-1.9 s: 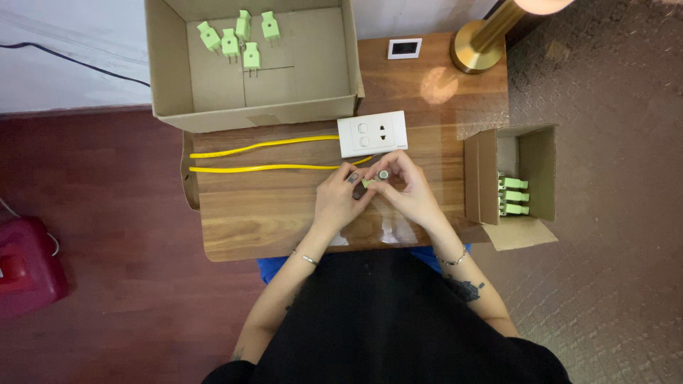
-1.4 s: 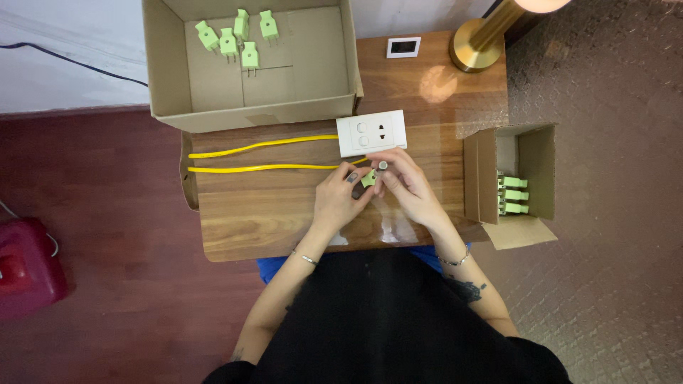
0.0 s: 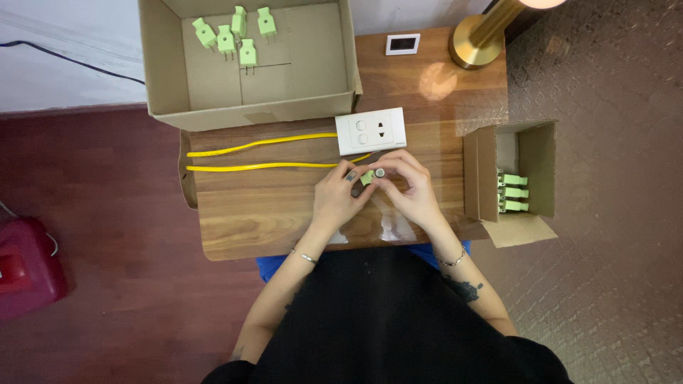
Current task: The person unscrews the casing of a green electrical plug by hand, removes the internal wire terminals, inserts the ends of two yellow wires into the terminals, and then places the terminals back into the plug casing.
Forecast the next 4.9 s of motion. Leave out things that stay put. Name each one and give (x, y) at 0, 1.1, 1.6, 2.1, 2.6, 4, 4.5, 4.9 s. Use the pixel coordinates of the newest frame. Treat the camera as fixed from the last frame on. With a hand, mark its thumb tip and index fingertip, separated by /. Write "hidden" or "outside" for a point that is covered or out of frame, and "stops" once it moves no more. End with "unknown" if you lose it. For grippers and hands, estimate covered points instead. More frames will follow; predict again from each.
clear-handled tester screwdriver: (378, 174) (426, 134) (418, 129) stops
green plug cover half: (367, 178) (374, 176) (374, 175) (374, 176) (373, 187) (379, 187) (381, 172) (379, 174)
metal prong terminal: hidden (385, 166) (386, 166) (386, 167) (387, 183) hidden (387, 187) (387, 188)
metal prong terminal: hidden (387, 173) (388, 172) (388, 174) (387, 191) hidden (387, 194) (387, 194)
left hand: (374, 186)/(370, 171) (376, 186)/(370, 171) (376, 186)/(370, 171) (375, 187)/(370, 170) (372, 199)/(371, 181) stops
right hand: (373, 180)/(370, 168) (427, 146)/(429, 144) (421, 152)/(422, 148) (395, 169)/(392, 164) (399, 171)/(391, 168) (381, 197)/(384, 179) (391, 176)/(385, 170) (392, 178)/(383, 174)

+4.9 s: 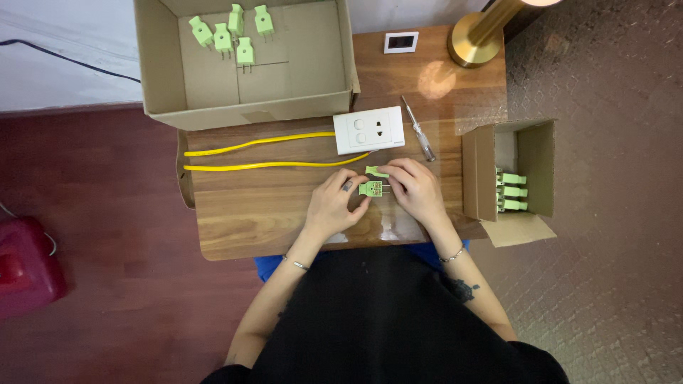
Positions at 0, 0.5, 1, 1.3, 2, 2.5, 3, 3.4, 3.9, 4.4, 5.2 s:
green plug cover half: (377, 172) (388, 164) stops
left hand: (368, 200)/(366, 182) (368, 199)/(368, 181) (368, 199)/(367, 182) (368, 199)/(368, 182) (368, 199)/(367, 181) (368, 200)/(368, 182) (368, 199)/(368, 182) (368, 198)/(367, 181) (368, 199)/(368, 181) (368, 200)/(368, 182) (350, 173)/(356, 167)
right hand: (390, 176)/(381, 172) (395, 170)/(392, 166) (393, 173)/(390, 170) (388, 184)/(387, 182) (396, 179)/(394, 177) (396, 178)/(395, 176) (386, 193)/(386, 188) (387, 191)/(388, 188) (393, 184)/(393, 181) (385, 192)/(385, 181) (379, 196)/(379, 179)

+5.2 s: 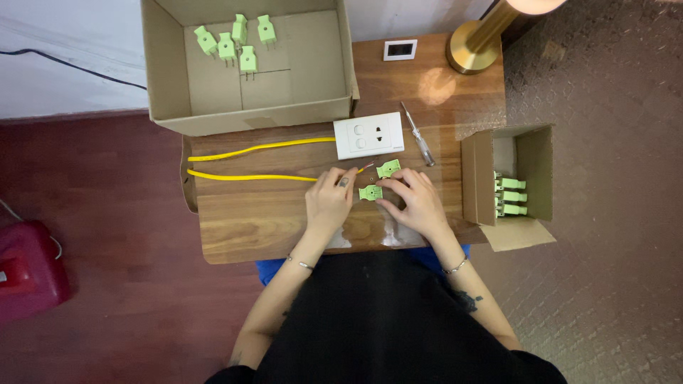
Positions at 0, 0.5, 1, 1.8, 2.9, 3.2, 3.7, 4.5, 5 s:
left hand: (350, 178)/(356, 172) (345, 197)/(348, 192) (353, 197)/(355, 195) stops
right hand: (378, 201)/(379, 184) (378, 200)/(379, 184) (379, 199)/(379, 183) (379, 198)/(380, 183) (388, 194)/(387, 194) (389, 195)/(385, 195) (398, 184)/(396, 181) (396, 184)/(396, 183) (391, 187)/(390, 186)

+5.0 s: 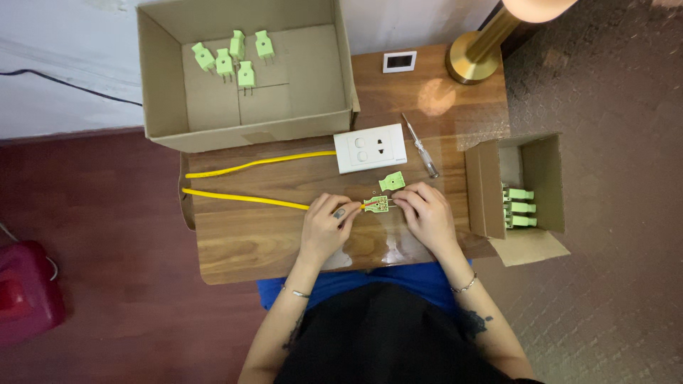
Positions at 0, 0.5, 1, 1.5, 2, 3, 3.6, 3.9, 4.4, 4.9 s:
green plug cover half: (393, 181) (393, 181) (391, 181) (391, 184) (397, 186) (398, 181) (380, 205) stops
left hand: (357, 208)/(360, 206) (357, 208)/(360, 206) (357, 208)/(359, 207) (357, 208)/(359, 207) (356, 208)/(358, 209) (359, 210)/(360, 209) (359, 211)/(361, 208) (359, 210)/(361, 209) (361, 214)/(361, 207) (374, 217)/(376, 206)
right hand: (395, 200)/(394, 199) (386, 207)/(385, 199) (402, 192)/(397, 184) (400, 193)/(393, 187) (403, 191)/(401, 179) (399, 192)/(407, 175) (386, 214)/(385, 197) (384, 214)/(382, 198) (384, 215)/(382, 201) (385, 215)/(387, 207)

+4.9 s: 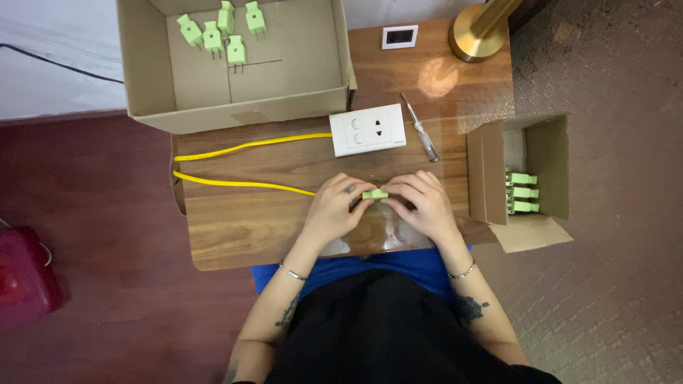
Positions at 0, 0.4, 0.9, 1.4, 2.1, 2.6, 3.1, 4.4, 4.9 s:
left hand: (371, 202)/(373, 191) (371, 198)/(370, 200) (373, 204)/(369, 204) (366, 180)/(371, 178) (365, 179)/(360, 175) (373, 196)/(372, 190) (373, 197)/(373, 192) (372, 201)/(375, 197) (370, 203)/(373, 191)

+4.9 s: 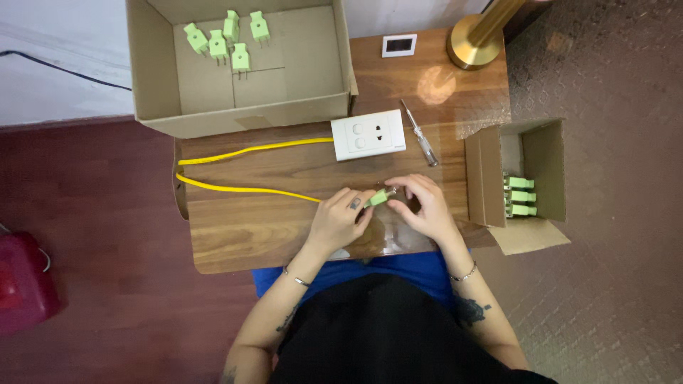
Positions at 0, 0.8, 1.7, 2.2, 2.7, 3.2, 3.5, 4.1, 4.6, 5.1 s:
clear-handled tester screwdriver: (418, 133) (418, 133) (418, 133) (418, 133) (418, 133) (420, 133) (422, 143) (414, 203) (406, 200) (405, 198)
green plug base half: (378, 197) (368, 176) (372, 180) (372, 180) (373, 181) (369, 176) stops
green plug cover half: (379, 199) (368, 175) (374, 181) (374, 181) (374, 182) (370, 176) stops
left hand: (371, 206)/(374, 195) (367, 185)/(364, 178) (373, 193)/(371, 181) (372, 192)/(372, 181) (373, 191)/(372, 180) (370, 187)/(366, 176) stops
right hand: (387, 202)/(388, 184) (382, 186)/(381, 184) (379, 187)/(383, 186) (377, 185)/(386, 184) (385, 180)/(390, 177) (421, 154)/(433, 146) (427, 159)/(435, 155) (422, 212)/(426, 207) (412, 209)/(415, 203) (410, 206)/(415, 194)

